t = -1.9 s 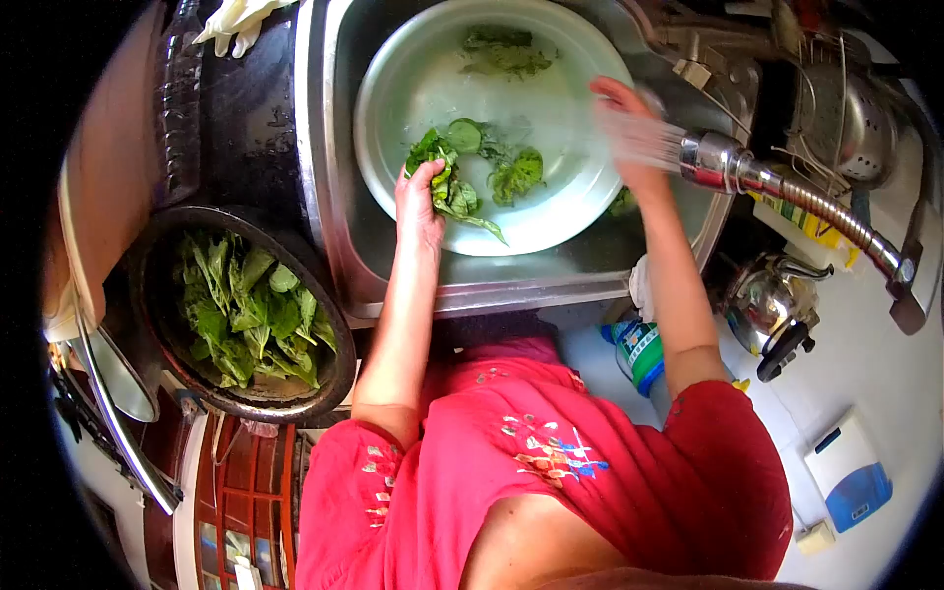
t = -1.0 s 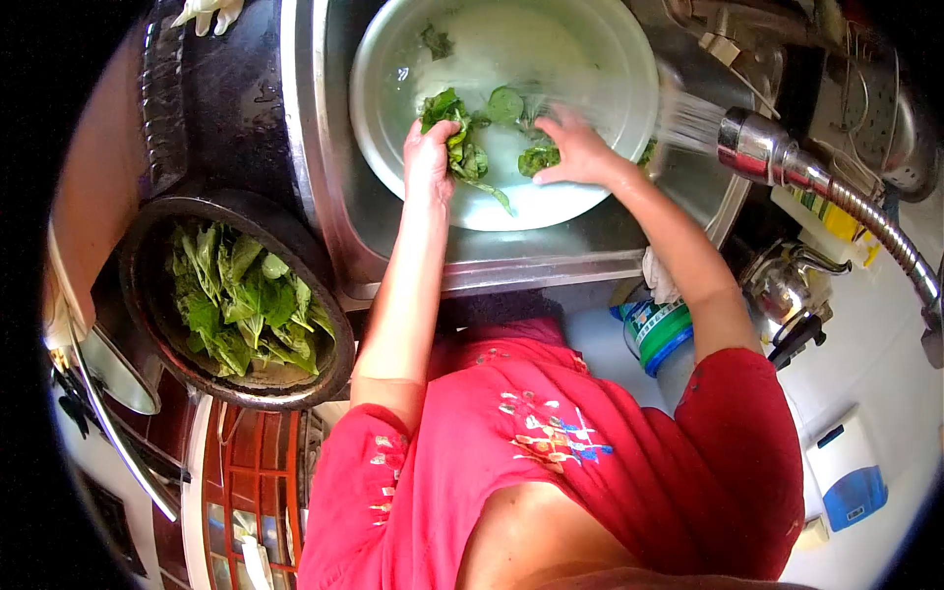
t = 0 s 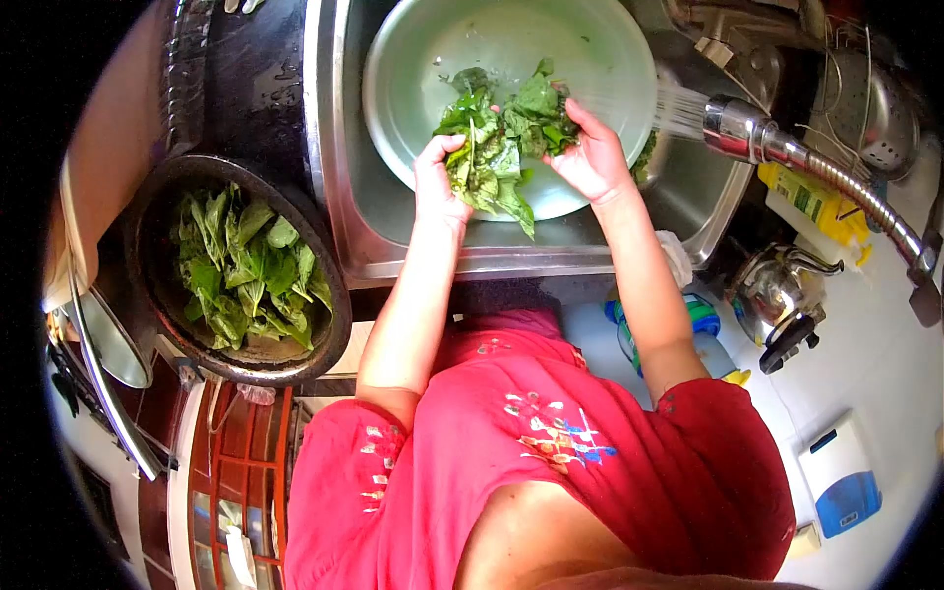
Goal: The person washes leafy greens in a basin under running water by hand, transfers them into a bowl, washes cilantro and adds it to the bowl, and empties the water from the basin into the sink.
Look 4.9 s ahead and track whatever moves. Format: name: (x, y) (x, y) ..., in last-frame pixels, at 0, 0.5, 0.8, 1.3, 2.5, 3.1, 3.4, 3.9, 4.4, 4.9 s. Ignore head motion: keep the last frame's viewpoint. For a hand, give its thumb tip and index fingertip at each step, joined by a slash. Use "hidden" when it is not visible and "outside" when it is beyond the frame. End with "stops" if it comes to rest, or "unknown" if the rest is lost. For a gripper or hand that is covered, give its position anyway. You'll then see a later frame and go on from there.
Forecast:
bunch of broad leafy greens: (481, 155) (472, 156) (488, 168) (182, 326) hidden hidden hidden hidden hidden hidden
dark green crumpled leaf: (469, 81) (469, 81) (469, 81) (489, 99) (520, 172) (498, 167) (340, 274) (290, 275) (259, 276) (259, 276)
left hand: (459, 137)/(485, 111) (486, 149)/(480, 132) (481, 155)/(481, 136) (205, 350)/(161, 321) (494, 160)/(486, 149) (492, 178)/(476, 155) (308, 370)/(270, 344) (312, 343)/(314, 306) (541, 199)/(549, 187) (502, 199)/(506, 188)
right hand: (568, 101)/(544, 88) (479, 155)/(501, 124) (539, 120)/(549, 106) (488, 89)/(483, 78) (541, 179)/(518, 134) (506, 175)/(508, 154) (322, 339)/(299, 298) (562, 125)/(524, 122) (646, 147)/(605, 129) (584, 144)/(590, 122)

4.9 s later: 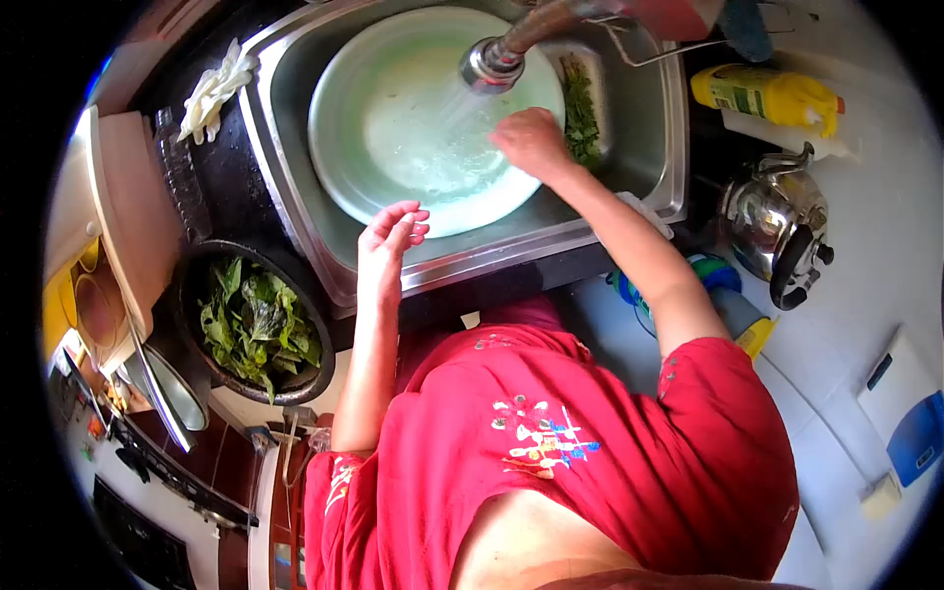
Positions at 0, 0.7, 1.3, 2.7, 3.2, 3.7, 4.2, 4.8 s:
bunch of cilantro: (580, 114) (579, 113) (469, 165) (450, 163) (457, 165) (452, 164) (446, 164) (445, 169)
left hand: (411, 214)/(417, 205) (428, 210)/(435, 200) (404, 166)/(411, 167) (406, 118)/(427, 112) (438, 124)/(449, 133) (428, 119)/(430, 115) (424, 121)/(436, 119) (413, 120)/(428, 126)
right hand: (496, 144)/(498, 123) (578, 112)/(596, 103) (459, 150)/(462, 140) (425, 107)/(426, 112) (426, 104)/(425, 110) (422, 112)/(431, 111) (418, 109)/(424, 120) (417, 105)/(417, 117)

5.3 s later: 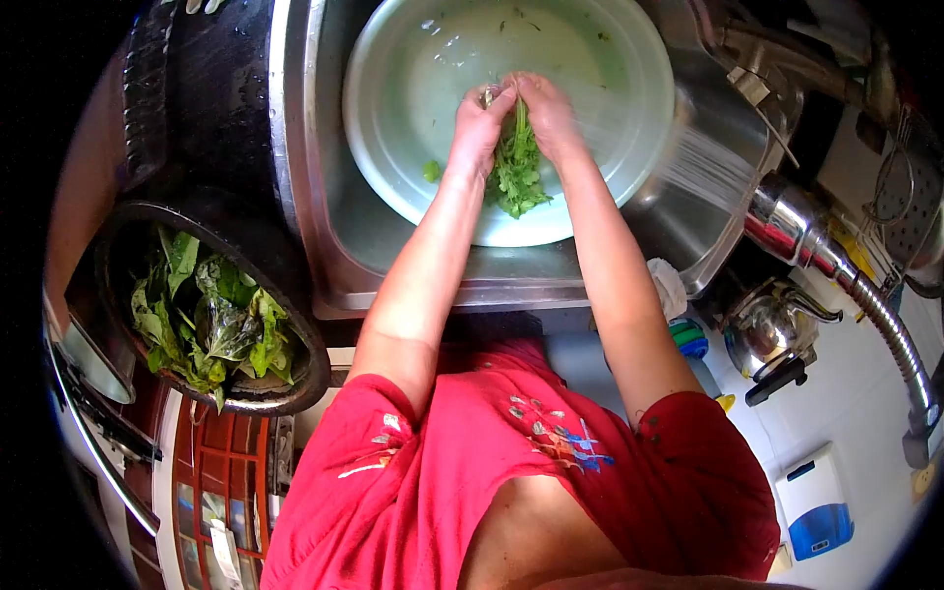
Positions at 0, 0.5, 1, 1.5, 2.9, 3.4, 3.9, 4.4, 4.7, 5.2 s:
left hand: (508, 90)/(508, 89) (525, 106)/(524, 100) (530, 108)/(530, 100) (527, 114)/(527, 109) (512, 101)/(511, 94) (522, 112)/(521, 106) (514, 104)/(515, 98) (493, 89)/(495, 84) (510, 114)/(513, 90) (520, 112)/(521, 108)
right hand: (522, 78)/(510, 81) (520, 81)/(510, 92) (531, 83)/(519, 83) (529, 79)/(518, 89) (541, 93)/(534, 84) (547, 78)/(533, 74) (587, 84)/(572, 77) (640, 107)/(623, 101) (529, 85)/(527, 87) (529, 86)/(530, 97)

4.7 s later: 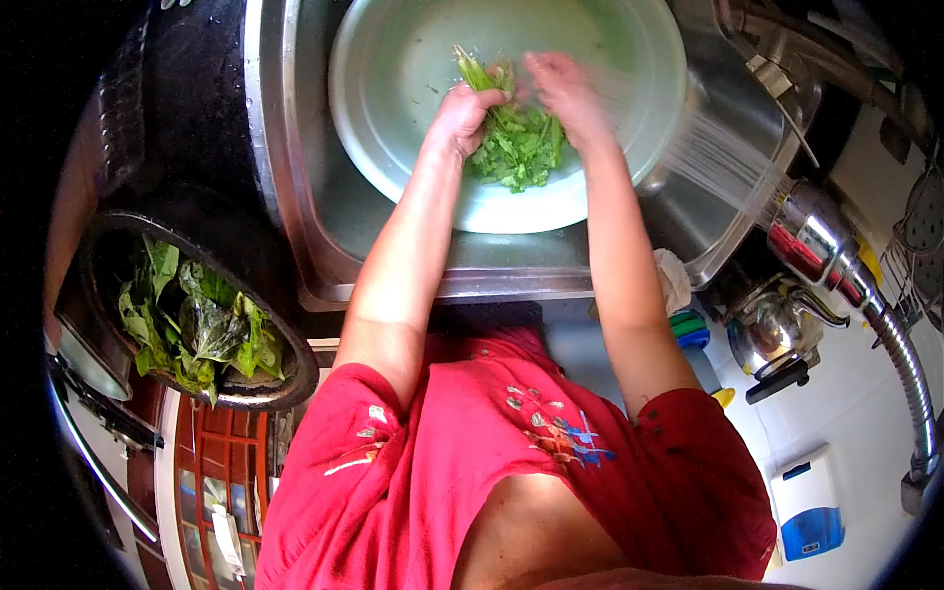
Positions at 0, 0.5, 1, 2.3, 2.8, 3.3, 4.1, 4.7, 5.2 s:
bunch of cilantro: (515, 137) (514, 138) (517, 142) (530, 153) (515, 144) (517, 142) stops
left hand: (510, 94)/(513, 69) (521, 92)/(522, 87) (528, 98)/(532, 104) (537, 118)/(541, 124) (533, 103)/(537, 106) (523, 100)/(529, 100) (519, 95)/(520, 92) (519, 99)/(519, 90) (525, 113)/(533, 102)
right hand: (530, 64)/(528, 66) (531, 65)/(532, 76) (524, 66)/(523, 76) (536, 54)/(515, 60) (530, 75)/(527, 71) (535, 77)/(528, 71) (549, 61)/(557, 52) (544, 70)/(537, 67) (535, 67)/(528, 62)

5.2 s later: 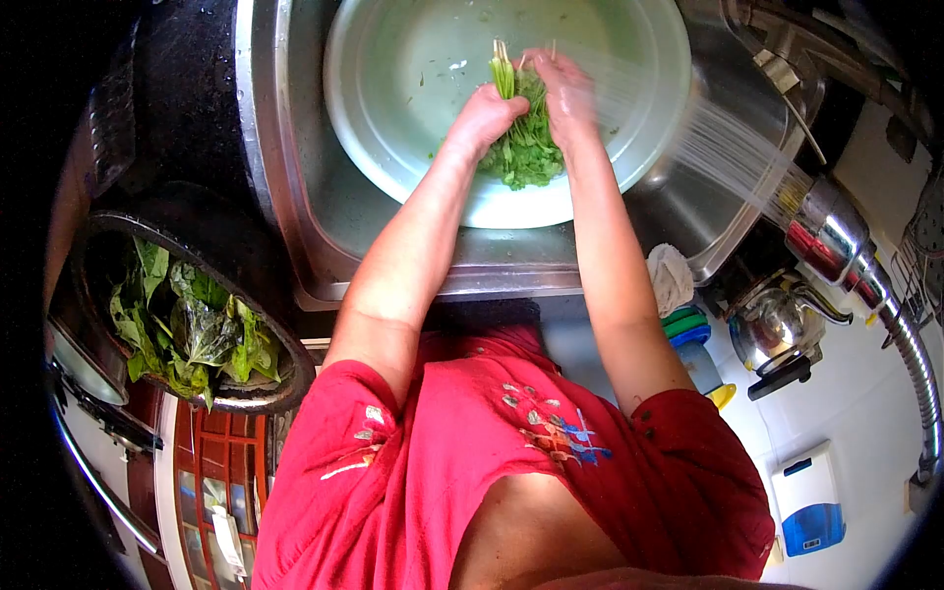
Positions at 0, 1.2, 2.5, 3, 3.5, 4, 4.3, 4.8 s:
left hand: (526, 105)/(534, 94) (545, 108)/(552, 111) (543, 111)/(542, 107) (552, 111)/(556, 112) (541, 102)/(541, 102) (548, 106)/(557, 118) (541, 95)/(555, 115) (535, 87)/(545, 101)
right hand: (536, 58)/(529, 54) (541, 56)/(523, 65) (555, 59)/(536, 62) (585, 47)/(551, 46) (534, 62)/(525, 55) (533, 70)/(523, 78) (540, 57)/(519, 63) (545, 59)/(535, 63)

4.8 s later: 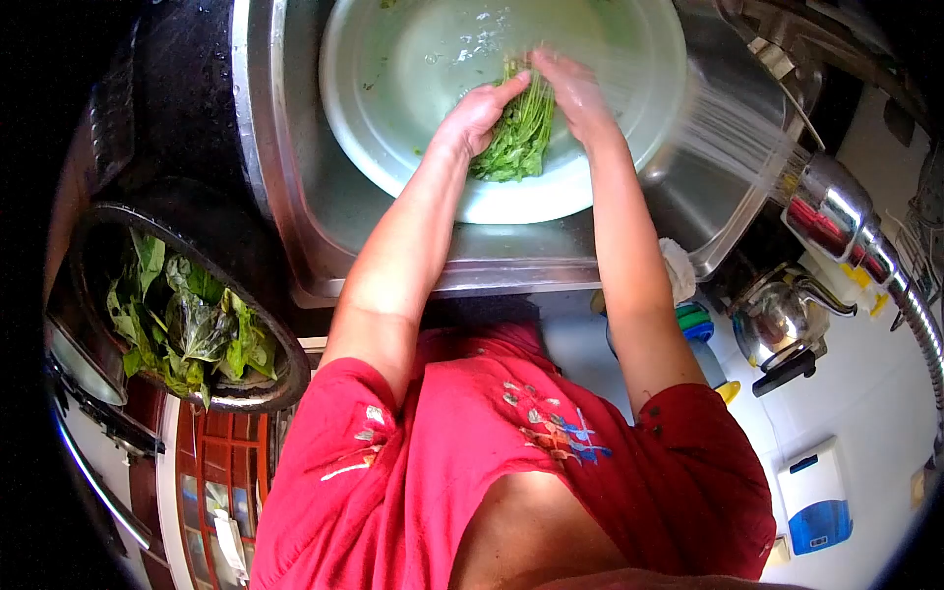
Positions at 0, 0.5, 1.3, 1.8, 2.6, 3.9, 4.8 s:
left hand: (530, 81)/(541, 95) (538, 95)/(547, 105) (538, 91)/(545, 110) (542, 86)/(533, 57) (524, 81)/(523, 69) (524, 77)/(519, 88) (508, 73)/(518, 83)
right hand: (540, 53)/(531, 59) (527, 58)/(517, 67) (551, 48)/(527, 52) (544, 50)/(534, 56) (542, 64)/(535, 57) (547, 66)/(533, 58) (559, 45)/(544, 43)

